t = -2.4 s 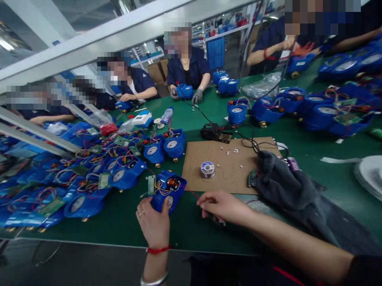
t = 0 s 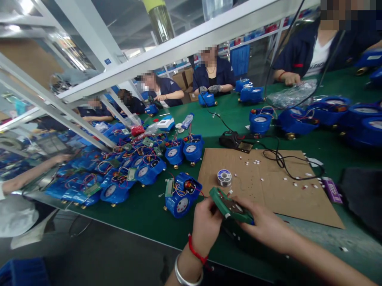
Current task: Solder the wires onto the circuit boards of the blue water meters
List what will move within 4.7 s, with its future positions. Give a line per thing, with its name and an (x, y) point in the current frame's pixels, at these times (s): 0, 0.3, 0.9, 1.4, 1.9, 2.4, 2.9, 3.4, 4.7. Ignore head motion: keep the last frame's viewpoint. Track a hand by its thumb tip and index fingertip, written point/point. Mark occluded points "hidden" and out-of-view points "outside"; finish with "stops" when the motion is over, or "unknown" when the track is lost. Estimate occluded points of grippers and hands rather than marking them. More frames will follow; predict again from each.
green and black wire stripper: (232, 209) (231, 201) (240, 211) (229, 210) (269, 189) (293, 187) (290, 184) stops
left hand: (226, 203)/(230, 205) (221, 206)/(227, 210) (219, 202)/(222, 208) (214, 201)/(216, 208) (222, 204)/(226, 204) (228, 206)/(234, 200) (223, 198)/(228, 199) (224, 199)/(230, 196) (221, 196)/(225, 191)
right hand: (241, 221)/(227, 202) (233, 213)/(230, 213) (249, 232)/(239, 236) (239, 234)/(243, 243) (275, 203)/(273, 197) (265, 195)/(258, 185) (231, 202)/(227, 197) (231, 200)/(225, 191) (231, 193)/(228, 191)

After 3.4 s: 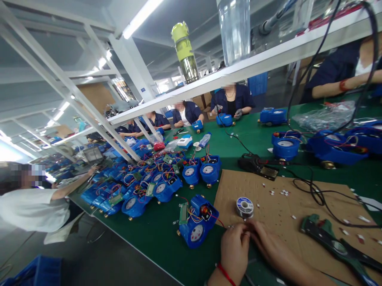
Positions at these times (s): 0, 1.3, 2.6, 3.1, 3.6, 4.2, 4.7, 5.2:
black soldering iron: (272, 163) (272, 163) (272, 164) (291, 193) (331, 253) (317, 256) (313, 257) (312, 258)
left hand: (245, 235)/(252, 232) (242, 230)/(246, 225) (236, 238)/(240, 235) (237, 236)/(240, 236) (239, 235)/(242, 236) stops
right hand: (254, 238)/(246, 224) (254, 229)/(250, 224) (265, 162)/(265, 162) unknown

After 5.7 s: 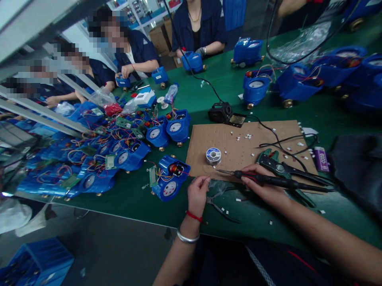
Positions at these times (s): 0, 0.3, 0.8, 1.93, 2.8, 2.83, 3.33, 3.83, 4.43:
black soldering iron: (269, 180) (266, 181) (265, 182) (289, 126) (238, 109) stops
green circuit board: (152, 176) (152, 176) (152, 176) (152, 176) (152, 176) (152, 176) (152, 176) (148, 174) (182, 162)
left hand: (209, 179)/(210, 180) (212, 181)/(213, 181) (212, 181)/(212, 183) (210, 179)/(211, 181) (209, 185)/(212, 182) (209, 186)/(212, 181) (142, 190)/(137, 185) (146, 180)/(143, 176) (183, 165)/(177, 144)
right hand: (243, 179)/(242, 174) (241, 181)/(240, 176) (240, 182)/(239, 178) (265, 123)/(264, 122) (226, 139)/(222, 134) (224, 147)/(217, 141) unknown

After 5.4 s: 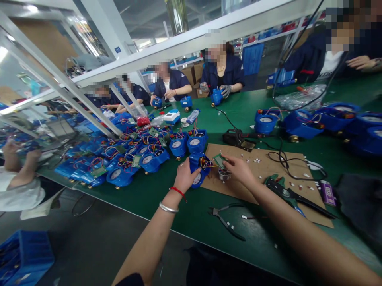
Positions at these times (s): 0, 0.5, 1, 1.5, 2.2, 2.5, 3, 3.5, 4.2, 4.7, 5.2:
left hand: (201, 169)/(193, 157) (226, 180)/(230, 178) (217, 176)/(220, 175) (217, 176)/(221, 173) (215, 176)/(218, 174) (214, 175)/(218, 174) (214, 174)/(218, 175) (215, 174)/(218, 174) (217, 175)/(219, 174) (214, 175)/(217, 174) (213, 176)/(218, 175)
right hand: (225, 162)/(221, 155) (225, 164)/(221, 157) (224, 166)/(220, 160) (224, 167)/(220, 162) (227, 166)/(224, 159) (228, 168)/(222, 162) (204, 186)/(192, 173) (254, 143)/(249, 141) (316, 121)/(325, 104) (257, 145)/(247, 140) (242, 149)/(240, 147)

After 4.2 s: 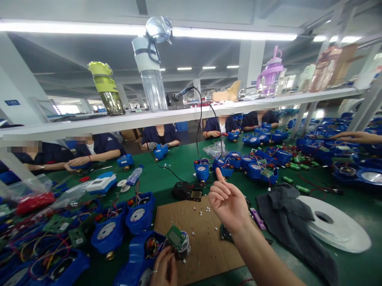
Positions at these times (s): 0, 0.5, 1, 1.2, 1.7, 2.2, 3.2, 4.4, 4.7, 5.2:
black soldering iron: (197, 188) (197, 188) (197, 188) (197, 191) (198, 187) (215, 196) hidden (227, 245) (226, 249) (227, 245)
right hand: (223, 182)/(223, 170) (196, 218)/(186, 216) (190, 209)/(188, 208) (196, 195)/(197, 195) (191, 188)/(193, 186) (203, 199)/(204, 195) unknown

